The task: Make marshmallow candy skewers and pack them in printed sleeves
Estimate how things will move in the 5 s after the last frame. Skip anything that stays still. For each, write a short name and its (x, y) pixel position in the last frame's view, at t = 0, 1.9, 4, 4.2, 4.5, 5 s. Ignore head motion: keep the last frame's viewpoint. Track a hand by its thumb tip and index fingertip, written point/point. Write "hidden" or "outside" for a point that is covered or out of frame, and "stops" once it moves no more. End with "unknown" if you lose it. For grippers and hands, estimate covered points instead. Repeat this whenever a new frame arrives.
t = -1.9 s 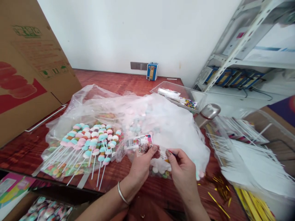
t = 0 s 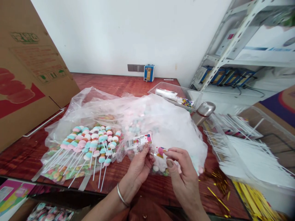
printed clear candy sleeve: (154, 150) hidden hidden hidden hidden (148, 152)

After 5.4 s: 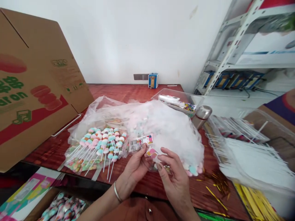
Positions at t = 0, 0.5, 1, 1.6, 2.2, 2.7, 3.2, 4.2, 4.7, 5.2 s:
printed clear candy sleeve: (148, 152) (111, 163) (69, 174) (105, 148) (128, 147) (132, 146) (136, 145) (141, 139) (143, 143) (146, 145)
pastel marshmallow skewer: hidden hidden (106, 147) hidden hidden (146, 162) (147, 157) (147, 150) stops
left hand: (148, 146)/(147, 147) (111, 156)/(112, 158) (72, 167)/(73, 167) (107, 144)/(107, 145) (129, 142)/(128, 143) (136, 139)/(135, 142) (142, 138)/(140, 141) (143, 134)/(146, 141) (147, 137)/(148, 139) (147, 136)/(148, 143)
right hand: (161, 165)/(157, 159) (140, 160)/(134, 157) (105, 152)/(105, 155) unknown

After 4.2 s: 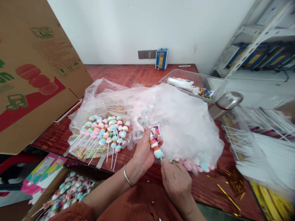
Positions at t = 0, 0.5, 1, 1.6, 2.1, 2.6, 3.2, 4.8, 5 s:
printed clear candy sleeve: (147, 131) (149, 135) (152, 138) (157, 134) (155, 133) (162, 135) (161, 140) (162, 144) (165, 148)
pastel marshmallow skewer: (154, 144) (154, 143) (155, 144) (159, 138) (158, 138) (164, 139) (162, 144) (162, 147) (166, 151)
left hand: (149, 126)/(153, 133) (154, 130)/(155, 131) (154, 128)/(154, 135) (165, 137)/(167, 141) (168, 137)/(166, 138) (171, 150)/(175, 147) (172, 158)/(175, 158) (174, 166)/(174, 168) (175, 168)/(175, 170)
right hand: (163, 165)/(160, 160) (164, 159)/(161, 165) (160, 162)/(157, 158) (164, 152)/(162, 161) (165, 154)/(159, 157) (172, 157)/(166, 161) (170, 161)/(166, 162) (172, 171)/(167, 169) unknown

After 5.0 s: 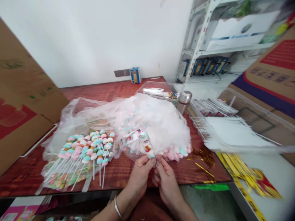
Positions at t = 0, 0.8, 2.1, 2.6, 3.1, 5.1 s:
printed clear candy sleeve: (146, 144) (151, 148) (168, 142) (165, 140) (168, 145) (153, 158)
pastel marshmallow skewer: (147, 147) (151, 150) (167, 144) (164, 142) (167, 146) (153, 158)
left hand: (156, 158)/(158, 161) (152, 159)/(153, 160) (160, 153)/(159, 154) (159, 151)/(160, 152) (155, 155)/(159, 154) (149, 185)/(153, 172)

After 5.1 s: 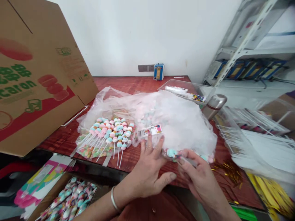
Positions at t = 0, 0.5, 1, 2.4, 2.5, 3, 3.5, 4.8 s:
printed clear candy sleeve: (177, 155) (101, 164) hidden hidden hidden hidden hidden hidden
pastel marshmallow skewer: (177, 155) (101, 165) hidden hidden hidden hidden hidden hidden
printed clear candy sleeve: (150, 131) (150, 131) (148, 133) (161, 136) (161, 136) (158, 134) (164, 138) (83, 162)
left hand: (173, 178)/(177, 168) (111, 168)/(112, 159) unknown
right hand: (175, 161)/(177, 166) (121, 174)/(126, 181) (158, 127)/(157, 127) (171, 134)/(177, 146) (170, 136)/(177, 147) (174, 138)/(170, 137) (169, 142)/(163, 143) (121, 134)/(121, 135)

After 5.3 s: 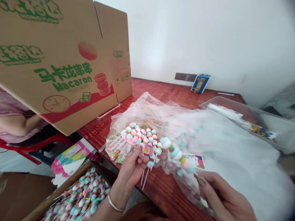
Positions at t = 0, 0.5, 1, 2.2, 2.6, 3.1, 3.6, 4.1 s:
printed clear candy sleeve: (141, 150) (172, 160) (187, 166) (194, 160) (200, 159) (197, 158) (196, 155) (198, 157)
pastel marshmallow skewer: (177, 154) (193, 174) (213, 200) (204, 184) (208, 184) (208, 182) stops
left hand: (141, 146)/(138, 149) (179, 157)/(171, 158) (196, 164)/(190, 163) (200, 152)/(202, 157) (208, 157)/(209, 163) (202, 154)/(208, 165) (205, 157)/(207, 158) (204, 156)/(205, 163)

